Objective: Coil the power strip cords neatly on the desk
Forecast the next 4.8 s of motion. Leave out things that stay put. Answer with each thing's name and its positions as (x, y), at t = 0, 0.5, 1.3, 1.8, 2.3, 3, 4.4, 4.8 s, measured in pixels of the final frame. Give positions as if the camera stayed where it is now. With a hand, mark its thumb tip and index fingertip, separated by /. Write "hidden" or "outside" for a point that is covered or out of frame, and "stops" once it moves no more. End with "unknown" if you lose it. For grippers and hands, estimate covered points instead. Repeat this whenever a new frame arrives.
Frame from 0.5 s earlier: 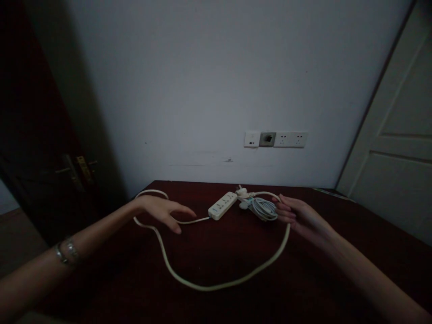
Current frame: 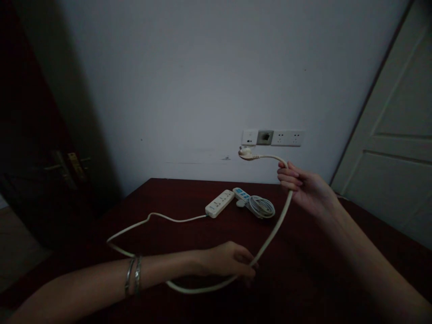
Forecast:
white power strip cord with plug: (219, 286) (222, 203) (226, 202) (229, 200) (239, 203) (236, 204) (241, 201) (242, 203)
left hand: (258, 276)/(257, 273) (220, 195)/(211, 202) (243, 181)/(243, 188) (240, 180)/(242, 197) (238, 174)/(244, 171) (236, 173)/(231, 186) (230, 173)/(235, 171) (230, 176)/(232, 175)
right hand: (285, 165)/(284, 166) (281, 186)/(280, 194) (245, 168)/(245, 178) (250, 167)/(254, 177) (251, 170)/(249, 175) (235, 182)/(234, 180) (247, 183)/(238, 183) (246, 186)/(239, 184)

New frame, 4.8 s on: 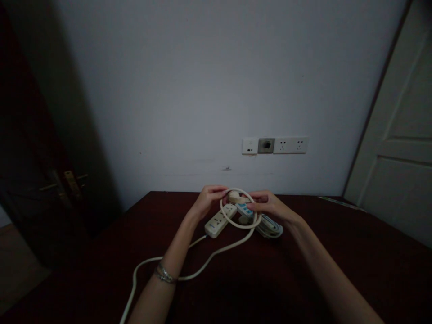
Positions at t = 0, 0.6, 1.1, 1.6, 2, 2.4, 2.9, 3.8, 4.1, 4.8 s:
white power strip cord with plug: (243, 227) (242, 223) (246, 223) (270, 218) (278, 224) (288, 234) (282, 224) (237, 215) (238, 219) (261, 187)
left hand: (228, 193)/(231, 192) (232, 198)/(234, 197) (240, 200)/(245, 203) (275, 222)/(275, 237) (281, 237)/(282, 252) (296, 255)/(296, 268) (280, 236)/(279, 253) (228, 191)/(230, 202) (229, 189)/(231, 199) (252, 230)/(250, 231)
right hand: (246, 207)/(239, 203) (238, 200)/(244, 201) (248, 188)/(246, 186) (267, 180)/(264, 182) (273, 183)/(271, 182) (282, 185)/(279, 183) (285, 182)/(283, 181) (252, 187)/(245, 199) (241, 201)/(238, 213) (295, 173)/(297, 176)

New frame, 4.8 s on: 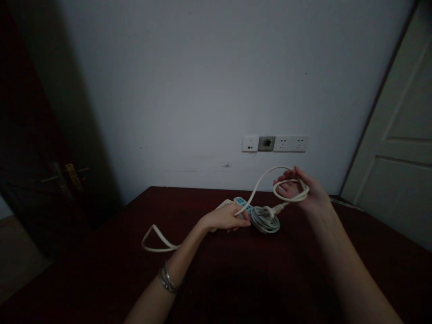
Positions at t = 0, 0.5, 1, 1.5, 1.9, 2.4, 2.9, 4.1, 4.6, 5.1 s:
white power strip cord with plug: (260, 183) (265, 194) (263, 226) (247, 222) (244, 212) (243, 216) (245, 216) (227, 192) (229, 187) (230, 189)
left hand: (250, 224)/(248, 225) (225, 224)/(227, 225) (231, 242)/(235, 243) (237, 215)/(233, 213) (222, 208)/(220, 208) (226, 196)/(222, 201) (234, 201)/(239, 199) (215, 184)/(214, 192) (220, 193)/(216, 198) (216, 197)/(215, 200)
right hand: (294, 170)/(296, 173) (313, 181)/(316, 179) (264, 181)/(263, 186) (246, 212)/(243, 222) (251, 188)/(247, 198) (250, 199)/(238, 208) (244, 198)/(238, 210) (247, 216)/(241, 213) (251, 183)/(250, 184) (243, 187)/(243, 193)

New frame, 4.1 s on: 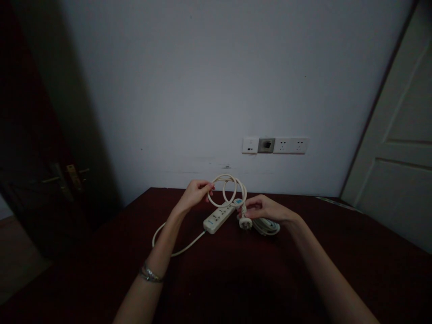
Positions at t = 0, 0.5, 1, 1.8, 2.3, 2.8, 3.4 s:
white power strip cord with plug: (226, 193) (229, 188) (229, 190) (225, 193) (232, 192) (233, 193) (238, 194)
left hand: (214, 185)/(213, 193) (220, 194)/(216, 199) (216, 198)/(215, 201) (219, 204)/(219, 200) (229, 201)/(228, 198) (231, 203)/(234, 195) (242, 209)/(239, 194)
right hand: (246, 217)/(240, 214) (250, 184)/(249, 185) (242, 189)/(243, 194) (237, 199)/(240, 196) (236, 196)/(241, 195) (241, 196)/(245, 186) (244, 193)/(243, 185)

